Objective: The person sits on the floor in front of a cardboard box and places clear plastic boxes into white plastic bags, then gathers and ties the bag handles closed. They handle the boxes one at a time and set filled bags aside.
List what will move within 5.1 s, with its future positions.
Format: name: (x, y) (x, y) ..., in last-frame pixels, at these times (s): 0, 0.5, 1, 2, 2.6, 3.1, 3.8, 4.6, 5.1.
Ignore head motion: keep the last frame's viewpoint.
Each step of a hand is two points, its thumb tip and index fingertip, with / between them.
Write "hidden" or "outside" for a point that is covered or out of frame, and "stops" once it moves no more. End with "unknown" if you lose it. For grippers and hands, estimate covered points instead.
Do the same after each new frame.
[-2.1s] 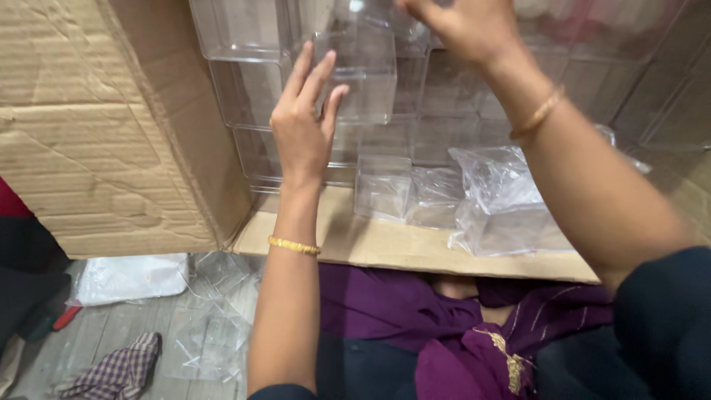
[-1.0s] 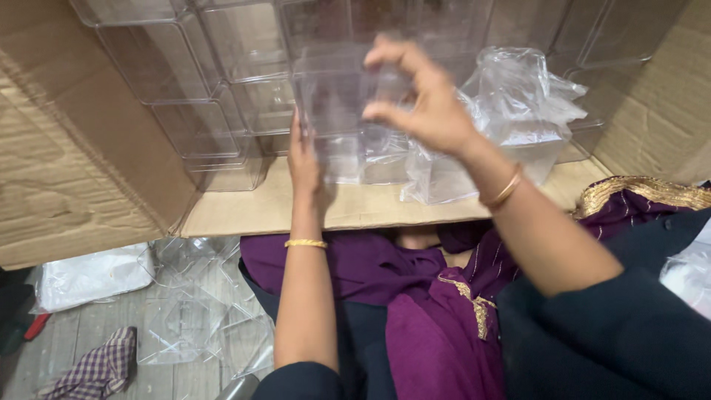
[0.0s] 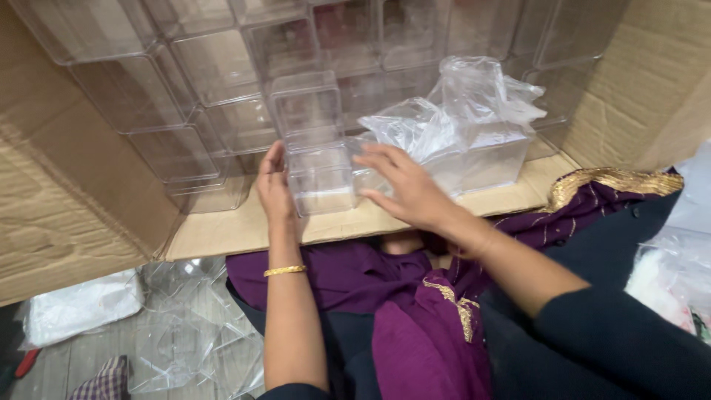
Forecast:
printed pack of milk bags: (672, 289) (672, 289) outside (533, 249) (574, 268) (590, 274) (596, 282) (603, 310) (615, 328)
left hand: (280, 164)/(277, 140) (263, 158)/(267, 144) (255, 174)/(255, 159) (398, 201)/(403, 183) (430, 208)/(424, 179) (454, 210)/(460, 176) (469, 207)/(478, 161) (448, 223)/(460, 195) (451, 224)/(460, 198)
right hand: (364, 196)/(358, 160) (623, 289)/(637, 237) (619, 250)/(624, 243) (474, 137)/(455, 134) (507, 194)/(491, 192) (496, 210)/(471, 197) (496, 213)/(484, 204) (497, 252)/(480, 242) (494, 258)/(501, 253)

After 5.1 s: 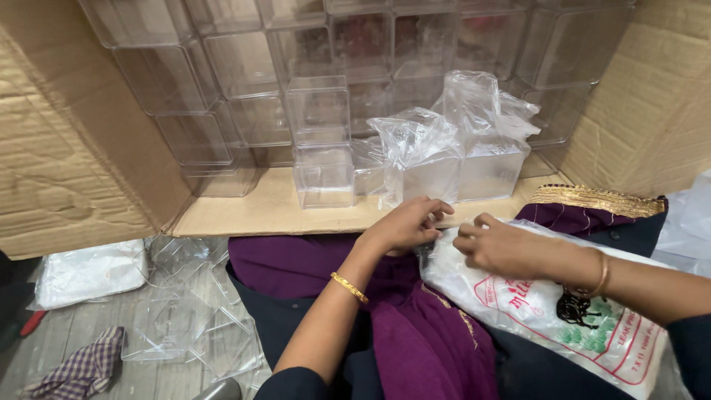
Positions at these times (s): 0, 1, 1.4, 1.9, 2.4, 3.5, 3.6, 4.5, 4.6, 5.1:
printed pack of milk bags: (544, 306) (502, 268) (506, 268) (507, 266) (511, 273) stops
left hand: (438, 236)/(449, 211) (410, 214)/(421, 182) (400, 221)/(419, 172) (390, 216)/(415, 159) (412, 217)/(425, 193) (406, 204)/(409, 193) (408, 205)/(411, 195) (410, 205)/(414, 200) (409, 203)/(410, 203) (395, 203)/(397, 198)
right hand: (475, 271)/(483, 266) (459, 188)/(450, 163) (422, 232)/(419, 201) (444, 217)/(428, 202) (448, 229)/(434, 218) (453, 244)/(431, 223) (442, 240)/(427, 219) (442, 236)/(419, 212) (436, 239)/(410, 213) (429, 245)/(431, 236)

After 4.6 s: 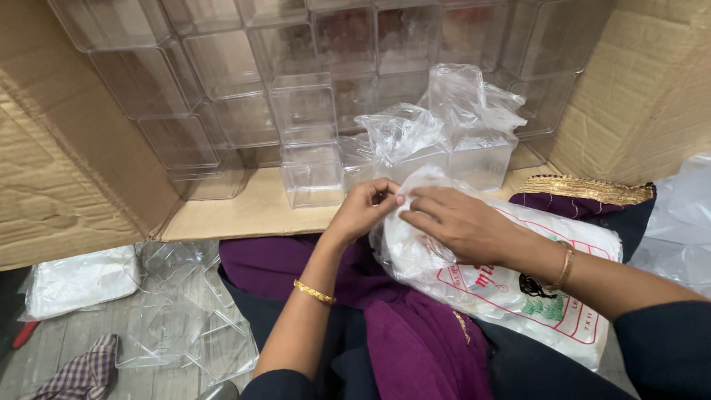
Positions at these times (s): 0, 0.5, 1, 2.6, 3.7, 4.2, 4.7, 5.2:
printed pack of milk bags: (500, 267) (500, 271) (537, 271) (547, 268) stops
bunch of white plastic bags: hidden (410, 215) (382, 223) (366, 192) (392, 184) (414, 193) (416, 191) (423, 190)
clear plastic tray with red print: hidden hidden hidden hidden hidden (142, 280) (207, 281) (180, 276)
left hand: (401, 201)/(402, 200) (387, 201)/(389, 196) (316, 188)/(324, 181) (313, 148)/(321, 144) (361, 150)/(371, 146) (346, 170)/(352, 160) (372, 169)/(377, 168) (361, 168)/(366, 163)
right hand: (429, 236)/(402, 211) (423, 242)/(424, 233) (468, 278)/(475, 268) (703, 49)/outside (548, 49)/outside (178, 275)/(167, 230) (213, 260)/(215, 241) (237, 239)/(211, 209)

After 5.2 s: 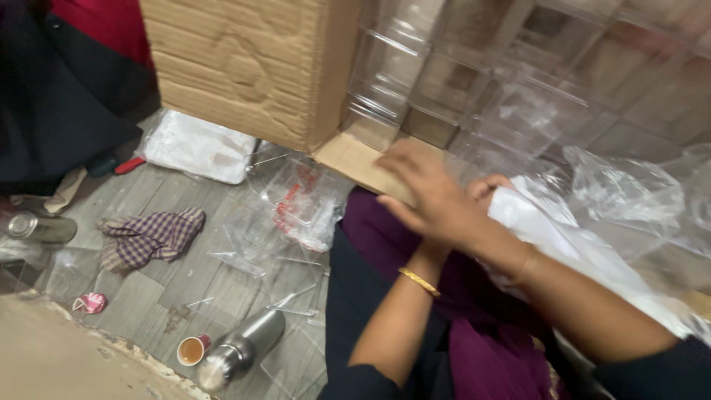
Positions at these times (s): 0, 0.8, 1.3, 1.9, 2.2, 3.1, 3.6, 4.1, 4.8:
bunch of white plastic bags: (567, 250) (460, 245) (445, 231) (444, 249) (443, 235) (440, 240) (437, 243) (439, 245) (444, 243)
left hand: (509, 192)/(516, 189) (378, 182)/(384, 180) (353, 206)/(348, 192) (483, 258)/(496, 171) (491, 210)/(500, 179) (491, 171)/(490, 159) (489, 188)/(482, 182) (498, 200)/(502, 184) (490, 164)/(487, 173)
right hand: (385, 202)/(382, 161) (533, 238)/(524, 226) (527, 221)/(523, 202) (515, 235)/(505, 213) (519, 220)/(515, 203) (526, 207)/(518, 192) (517, 221)/(520, 197) (518, 221)/(526, 192) (564, 189)/(545, 180)

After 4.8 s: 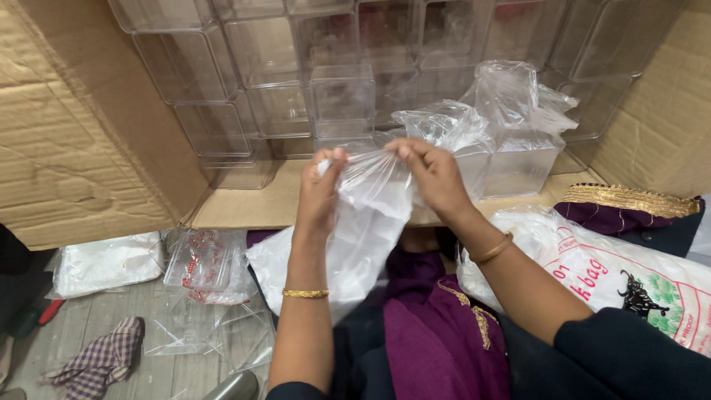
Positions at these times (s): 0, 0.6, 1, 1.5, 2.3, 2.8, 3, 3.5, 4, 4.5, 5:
clear plastic box: (342, 99) (342, 99) (342, 99) (344, 122) (357, 202) (366, 282) (398, 257) (541, 155) (524, 174) stops
bunch of white plastic bags: (339, 239) (319, 240) (237, 214) (263, 212) (260, 253) (268, 251) (276, 257) (325, 236) (331, 247) (330, 258) (294, 242)
translucent plastic bag: (372, 194) (349, 188) (358, 175) (349, 164) (357, 202) (367, 256) (396, 235) (546, 133) (539, 147) stops
translucent plastic bag: hidden hidden hidden hidden hidden hidden hidden hidden hidden (362, 226) (342, 215)
left hand: (344, 155)/(349, 162) (294, 137)/(303, 149) (314, 114)/(305, 113) (303, 120)/(298, 116) (307, 158)/(316, 153) (346, 155)/(346, 162) (361, 162)/(358, 153) (341, 159)/(353, 154) (349, 159)/(347, 172) (319, 176)/(331, 186) (307, 154)/(295, 155)
right hand: (401, 148)/(388, 147) (416, 107)/(405, 132) (390, 85)/(389, 76) (396, 102)/(382, 89) (378, 134)/(377, 139) (361, 209)/(350, 217) (406, 220)/(389, 211) (496, 145)/(517, 108) (375, 172)/(373, 166) (391, 167)/(392, 186) (377, 146)/(370, 134)

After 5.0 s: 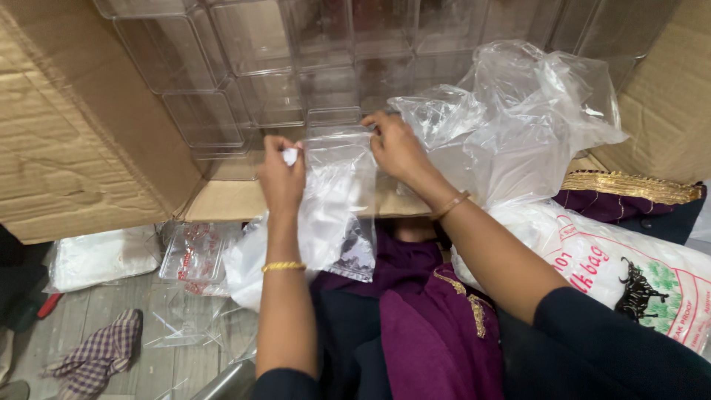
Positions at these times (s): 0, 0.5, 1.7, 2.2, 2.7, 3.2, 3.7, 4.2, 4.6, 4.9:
clear plastic box: (338, 156) (338, 156) (338, 156) (338, 156) (338, 156) (338, 156) (343, 162) (348, 168) (352, 173) (341, 238)
bunch of white plastic bags: (291, 233) (297, 226) (312, 228) (331, 221) (335, 230) (341, 252) (325, 237) (335, 242) (333, 256) (302, 255)
translucent plastic bag: (339, 206) (343, 175) hidden (437, 63) stops
translucent plastic bag: hidden hidden hidden hidden hidden (347, 214) (348, 193) (369, 177) (361, 179) (341, 211)
left hand: (302, 143)/(290, 144) (297, 125)/(306, 121) (329, 146)/(332, 134) (339, 133)/(349, 124) (331, 132)/(334, 135) (300, 153)/(303, 167) (304, 145)/(300, 143) (313, 126)/(323, 128) (318, 136)/(331, 134) (331, 109)/(336, 128)
right hand: (374, 134)/(366, 122) (366, 97)/(362, 100) unknown

